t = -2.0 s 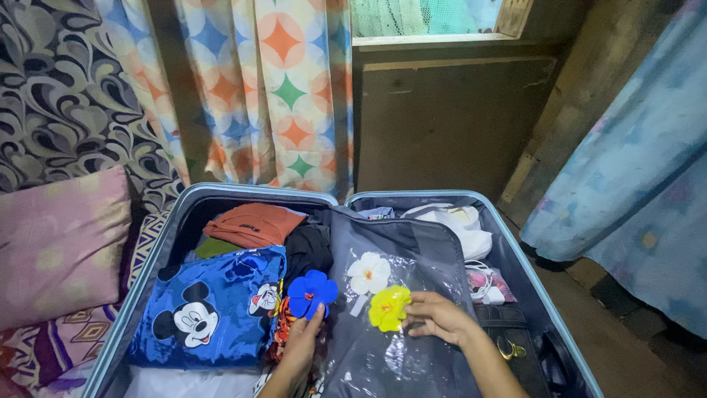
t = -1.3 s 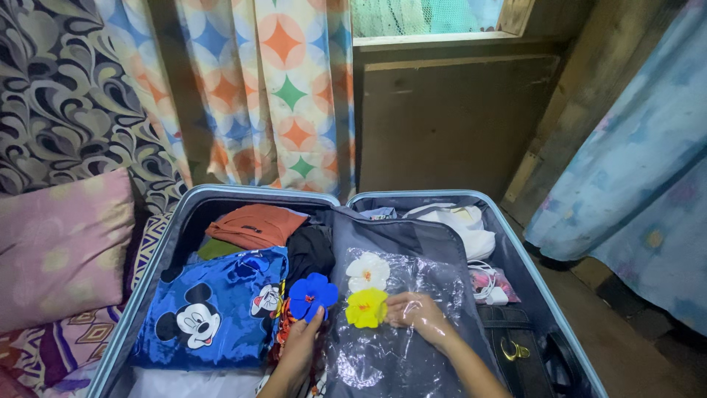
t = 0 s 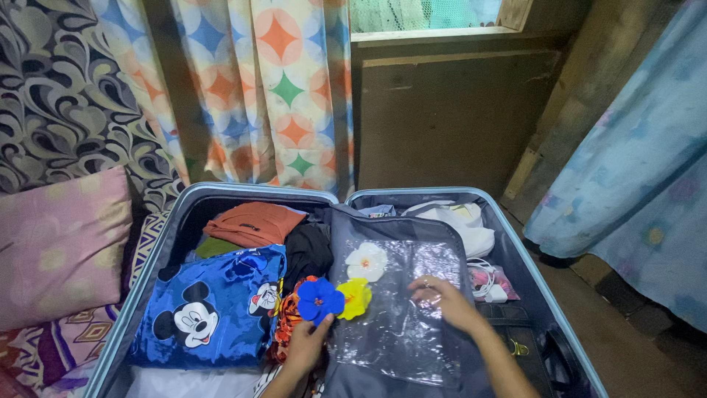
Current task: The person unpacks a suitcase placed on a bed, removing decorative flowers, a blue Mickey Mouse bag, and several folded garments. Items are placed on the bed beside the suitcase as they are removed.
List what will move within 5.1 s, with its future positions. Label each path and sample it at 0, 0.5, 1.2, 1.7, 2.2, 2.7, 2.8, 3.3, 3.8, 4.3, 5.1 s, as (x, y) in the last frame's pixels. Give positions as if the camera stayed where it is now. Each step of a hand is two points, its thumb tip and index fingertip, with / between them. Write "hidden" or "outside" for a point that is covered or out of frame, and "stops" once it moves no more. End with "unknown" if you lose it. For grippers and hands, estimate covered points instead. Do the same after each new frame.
blue decorative flower: (319, 301) (354, 298) (386, 295) (474, 282) (432, 291) (434, 284) (434, 287) (407, 289) (408, 290) (402, 291) (380, 317)
yellow decorative flower: (353, 297) (353, 297) (353, 297) (353, 297) (353, 297) (353, 297) (353, 297) (353, 297) (353, 297) (349, 293) (320, 311)
white decorative flower: (367, 262) (367, 262) (367, 262) (367, 262) (367, 262) (367, 262) (367, 262) (367, 262) (367, 262) (355, 265) (320, 286)
clear plastic bag: (398, 310) (397, 312) (397, 326) (392, 316) (394, 306) (391, 295) (391, 295) (391, 287) (396, 288) (396, 290) (393, 295)
left hand: (333, 315)/(334, 326) (359, 320)/(357, 303) (371, 337)/(372, 330) (351, 382)/(319, 296) (376, 364)/(324, 295) (377, 349)/(326, 293) (377, 349)/(325, 293) (380, 338)/(328, 286) (369, 330)/(344, 285) (354, 308)/(361, 302) (339, 332)/(333, 312)
right hand: (419, 294)/(412, 292) (429, 275)/(431, 270) (408, 290)/(405, 288) (497, 275)/(492, 276) (453, 287)/(451, 289) (450, 287)/(445, 285) (451, 290)/(446, 288) (426, 292)/(423, 290) (428, 291)/(419, 287) (421, 295)/(414, 290) (397, 317)/(396, 306)

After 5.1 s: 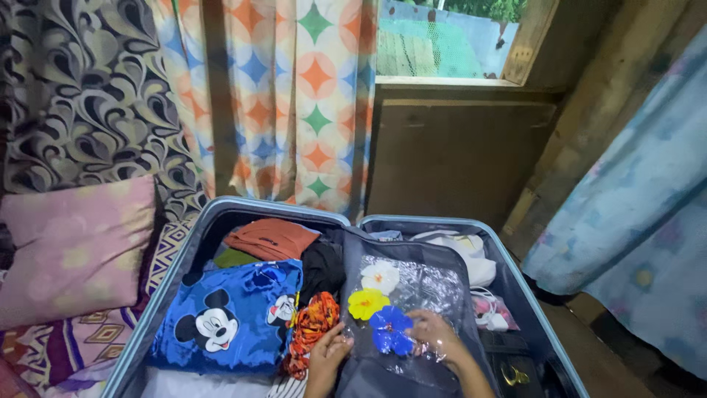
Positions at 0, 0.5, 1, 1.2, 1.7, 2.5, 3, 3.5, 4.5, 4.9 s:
blue decorative flower: (391, 331) (365, 329) (365, 328) (365, 328) (357, 322) (350, 323) (350, 321) (348, 325) (359, 327) (360, 324)
yellow decorative flower: (368, 304) (362, 294) (361, 293) (362, 293) (360, 293) (359, 292) (359, 293) (353, 294) (364, 300) (370, 297)
left hand: (350, 343)/(344, 324) (339, 337)/(331, 315) (339, 336)/(329, 315) (338, 336)/(328, 313) (341, 340)/(330, 313) (344, 343)/(328, 310) (344, 340)/(327, 311) (340, 339)/(321, 314) (399, 382)/(399, 334) (387, 357)/(394, 352)
right hand: (408, 331)/(406, 321) (380, 338)/(384, 334) (386, 341)/(379, 339) (386, 339)/(383, 339) (377, 334)/(379, 327) (372, 343)/(366, 328) (374, 342)/(369, 330) (417, 318)/(412, 307) (458, 301)/(452, 302) (456, 307)/(457, 292)

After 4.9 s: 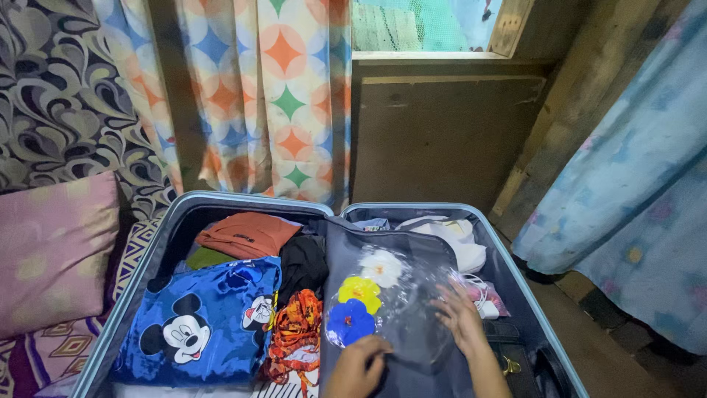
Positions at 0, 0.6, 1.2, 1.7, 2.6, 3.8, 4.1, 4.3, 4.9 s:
blue decorative flower: (350, 323) (327, 306) (334, 299) (334, 304) (334, 316) (347, 316) (355, 317) (373, 358) (394, 387)
yellow decorative flower: (359, 294) (349, 284) (362, 286) (362, 289) (359, 297) (367, 292) (376, 290) (380, 315) (383, 351)
white decorative flower: (380, 268) (383, 270) (399, 285) (398, 286) (393, 287) (397, 277) (408, 268) (398, 278) (377, 304)
clear plastic bag: (392, 304) (381, 303) (375, 298) (373, 300) (371, 307) (378, 302) (386, 301) (387, 319) (388, 336)
left hand: (378, 357)/(386, 351) (335, 344)/(336, 349) (315, 330)/(318, 325) (318, 331)/(312, 320) (319, 332)/(316, 329) (334, 339)/(333, 330) (328, 339)/(330, 319) (339, 339)/(333, 316) (375, 340)/(364, 318)
right hand: (449, 299)/(450, 282) (430, 305)/(432, 287) (439, 300)/(436, 306) (436, 299)/(436, 311) (438, 293)/(429, 296) (421, 303)/(411, 296) (425, 299)/(421, 287) (426, 301)/(420, 289) (415, 315)/(403, 298)

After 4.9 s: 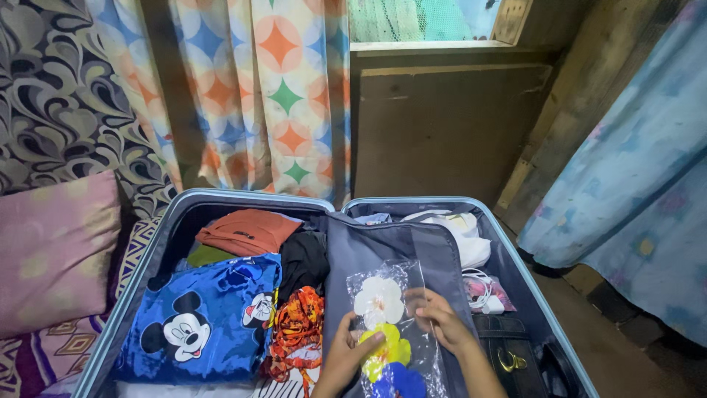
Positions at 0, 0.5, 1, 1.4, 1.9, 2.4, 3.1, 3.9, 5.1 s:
blue decorative flower: (398, 385) (386, 371) (384, 373) (383, 371) (386, 372) (388, 371) (392, 376) stops
yellow decorative flower: (386, 349) (362, 340) (359, 341) (358, 338) (361, 339) (363, 338) (370, 343) stops
white decorative flower: (379, 302) (345, 296) (341, 297) (340, 295) (343, 296) (345, 296) (354, 299) stops
clear plastic bag: (391, 334) (368, 323) (364, 327) (365, 326) (366, 326) (367, 326) (376, 332) stops
left hand: (378, 338)/(367, 316) (354, 328)/(344, 307) (352, 330)/(339, 307) (353, 331)/(330, 309) (355, 333)/(340, 311) (355, 330)/(339, 309) (362, 338)/(349, 318) (360, 332)/(345, 311) (362, 333)/(343, 313)
right hand: (418, 312)/(406, 295) (418, 309)/(399, 298) (406, 318)/(392, 310) (404, 315)/(394, 313) (398, 324)/(392, 326) (395, 323)/(389, 321) stops

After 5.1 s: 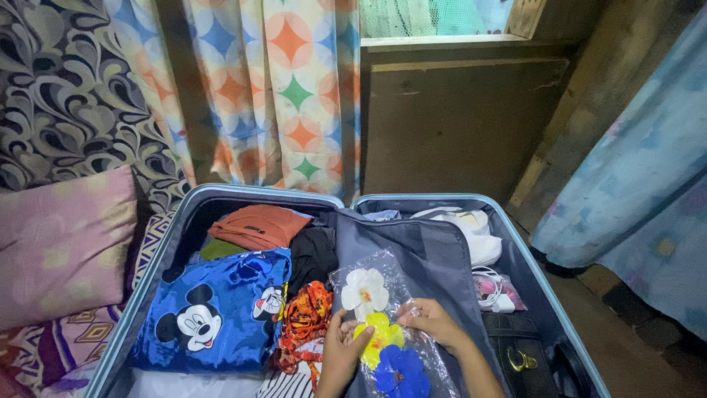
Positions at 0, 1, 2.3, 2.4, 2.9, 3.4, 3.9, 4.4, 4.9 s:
blue decorative flower: (401, 373) (408, 382) (406, 379) (402, 376) (391, 363) (386, 355) (384, 358) stops
yellow decorative flower: (379, 336) (378, 353) (377, 351) (376, 344) (372, 324) (375, 314) stops
white decorative flower: (365, 292) (358, 306) (357, 306) (360, 298) (366, 282) (376, 268) stops
clear plastic bag: (384, 328) (387, 341) (385, 340) (384, 333) (382, 317) stops
left hand: (369, 330)/(351, 310) (361, 319)/(366, 313) (368, 337)/(357, 311) (368, 336)/(354, 307) (370, 334)/(359, 306) (375, 337)/(365, 314) stops
right hand: (400, 322)/(397, 317) (401, 331)/(396, 326) (398, 328)/(394, 323) (398, 323)/(395, 318) (400, 311)/(395, 305) (406, 305)/(403, 298) (404, 308)/(400, 300) stops

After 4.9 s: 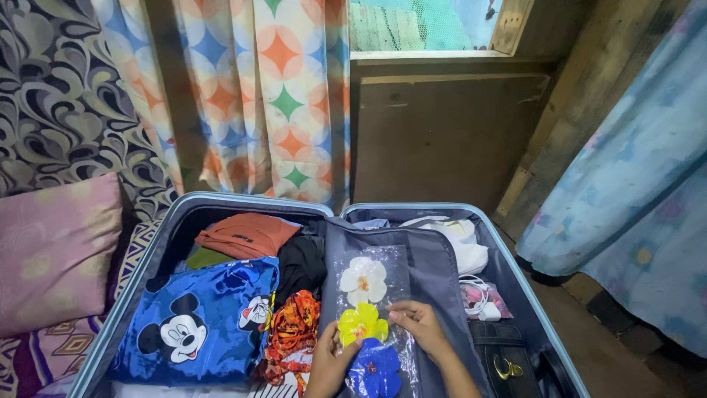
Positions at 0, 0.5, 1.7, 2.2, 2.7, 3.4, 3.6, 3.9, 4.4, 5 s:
left hand: (361, 342)/(355, 323) (358, 336)/(356, 327) (361, 342)/(357, 325) (359, 342)/(357, 324) (344, 333)/(351, 341) (337, 330)/(345, 330) (336, 331)/(343, 331) (335, 330)/(344, 329) (343, 341)/(339, 324) (345, 345)/(340, 320)

